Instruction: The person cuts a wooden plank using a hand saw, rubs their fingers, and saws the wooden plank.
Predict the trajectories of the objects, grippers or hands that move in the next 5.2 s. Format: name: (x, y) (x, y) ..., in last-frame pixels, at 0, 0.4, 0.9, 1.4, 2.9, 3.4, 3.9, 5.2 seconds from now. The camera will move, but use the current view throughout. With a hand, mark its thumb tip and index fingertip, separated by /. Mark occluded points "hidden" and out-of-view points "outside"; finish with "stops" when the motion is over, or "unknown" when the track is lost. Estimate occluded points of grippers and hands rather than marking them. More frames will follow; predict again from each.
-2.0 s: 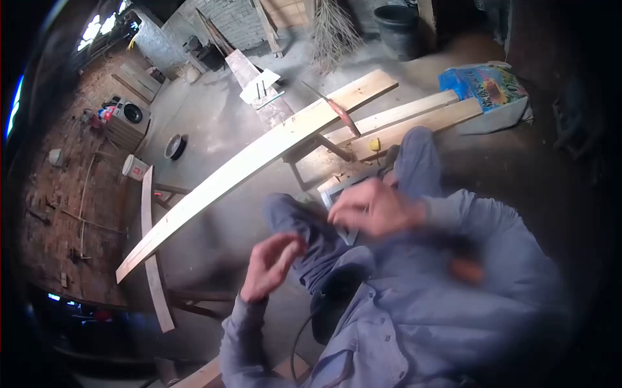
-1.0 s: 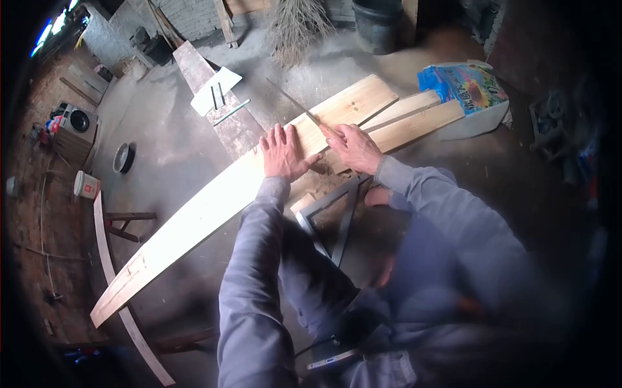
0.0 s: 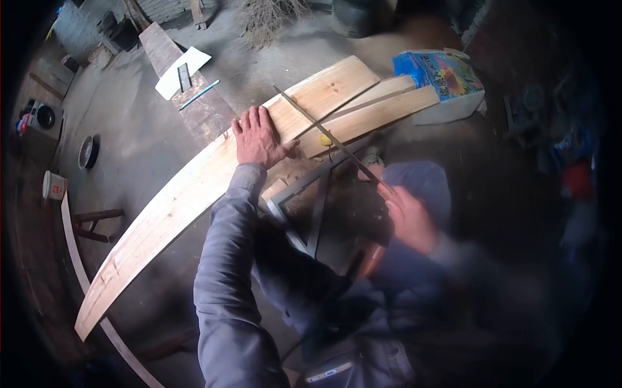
hand saw with orange handle: (338, 145) (292, 98) (284, 91) (334, 132) (347, 141) (306, 105) (296, 98) (327, 125)
right hand: (389, 203)/(383, 187) (310, 127)/(317, 129) (310, 121)/(315, 124) (375, 191)/(377, 183) (384, 201)/(389, 199) (327, 145)/(333, 149) (321, 140)/(329, 144) (365, 188)/(369, 186)

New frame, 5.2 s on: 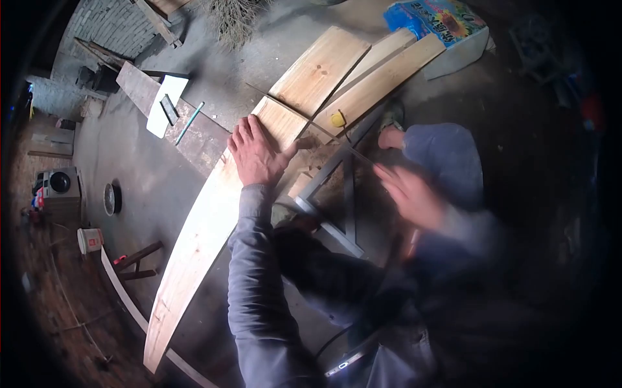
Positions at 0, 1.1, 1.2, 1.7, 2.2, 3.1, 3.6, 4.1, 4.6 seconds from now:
hand saw with orange handle: (323, 130) (323, 131) (349, 146) (303, 115) (281, 104) (298, 114) (274, 100) (332, 136) (340, 142)
right hand: (384, 186)/(389, 182) (374, 179)/(386, 178) (412, 204)/(420, 201) (343, 153)/(353, 153) (316, 134)/(327, 137) (345, 155)/(356, 155) (308, 127)/(319, 130) (399, 195)/(406, 191) (405, 200)/(409, 194)

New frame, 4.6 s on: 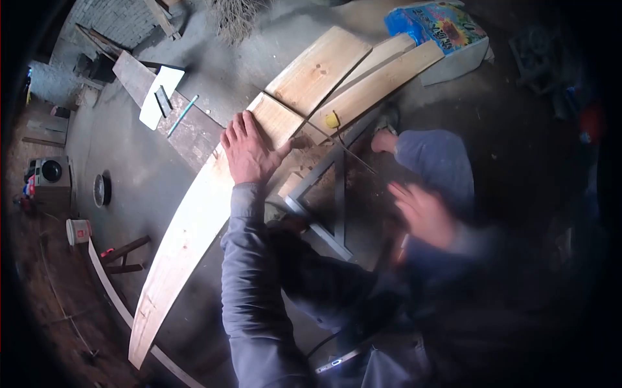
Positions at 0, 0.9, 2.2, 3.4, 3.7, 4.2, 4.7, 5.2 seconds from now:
hand saw with orange handle: (335, 142) (301, 118) (369, 77) (291, 107) (332, 141) (278, 102) (297, 115) (344, 146)
right hand: (398, 203)/(403, 198) (357, 171)/(366, 169) (422, 146)/(410, 158) (327, 140)/(328, 133) (398, 208)/(393, 192) (310, 133)/(311, 127) (348, 161)/(349, 155) (414, 215)/(407, 199)

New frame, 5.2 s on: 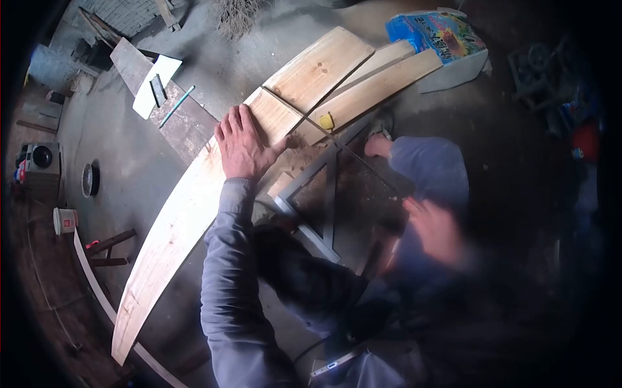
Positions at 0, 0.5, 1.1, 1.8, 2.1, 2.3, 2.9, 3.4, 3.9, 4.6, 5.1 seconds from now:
hand saw with orange handle: (342, 145) (311, 122) (299, 111) (302, 112) (335, 143) (279, 98) (297, 111) (346, 151) (309, 120) (310, 121) (280, 96)
right hand: (410, 219)/(404, 203) (362, 176)/(369, 174) (335, 154)/(346, 154) (347, 164)/(354, 161) (396, 211)/(400, 203) (318, 142)/(331, 142) (349, 166)/(351, 162) (409, 227)/(414, 219) (356, 176)/(365, 173) (359, 180)/(368, 178) (310, 134)/(321, 136)

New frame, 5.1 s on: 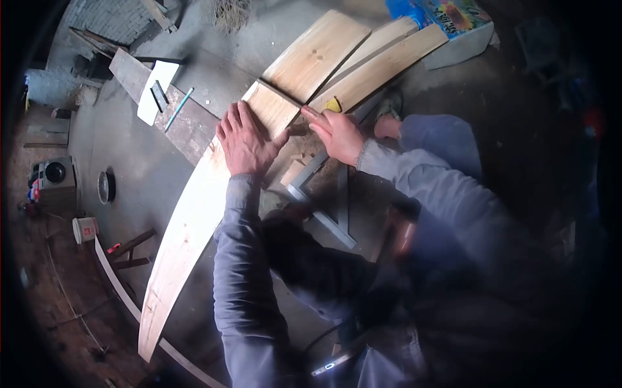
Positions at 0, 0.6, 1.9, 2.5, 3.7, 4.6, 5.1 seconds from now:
hand saw with orange handle: (275, 89) (293, 102) (310, 116) (330, 128) (326, 126) (323, 122) (337, 130)
right hand: (309, 125)/(321, 125) (341, 149)/(347, 145) (373, 173)/(375, 165) (400, 199)/(400, 188) (398, 197)/(402, 191) (393, 187)/(389, 176) (411, 206)/(411, 196)

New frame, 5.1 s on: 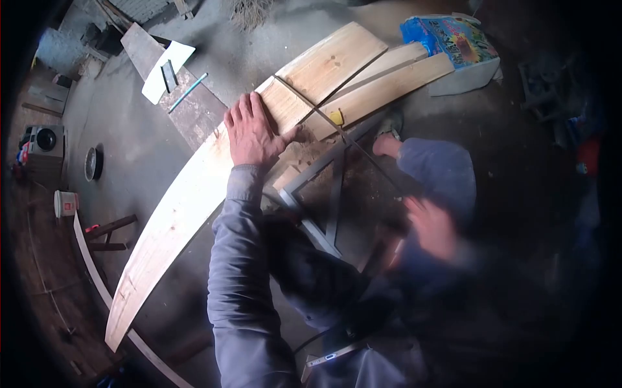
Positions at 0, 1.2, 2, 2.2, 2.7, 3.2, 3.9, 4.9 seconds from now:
hand saw with orange handle: (347, 137) (315, 107) (346, 137) (336, 128) (345, 136) (307, 99) (319, 111) (336, 128)
right hand: (410, 218)/(411, 209) (356, 161)/(362, 160) (406, 213)/(412, 210) (395, 201)/(395, 186) (405, 214)/(409, 205) (341, 148)/(348, 146) (359, 166)/(363, 163) (395, 201)/(398, 193)

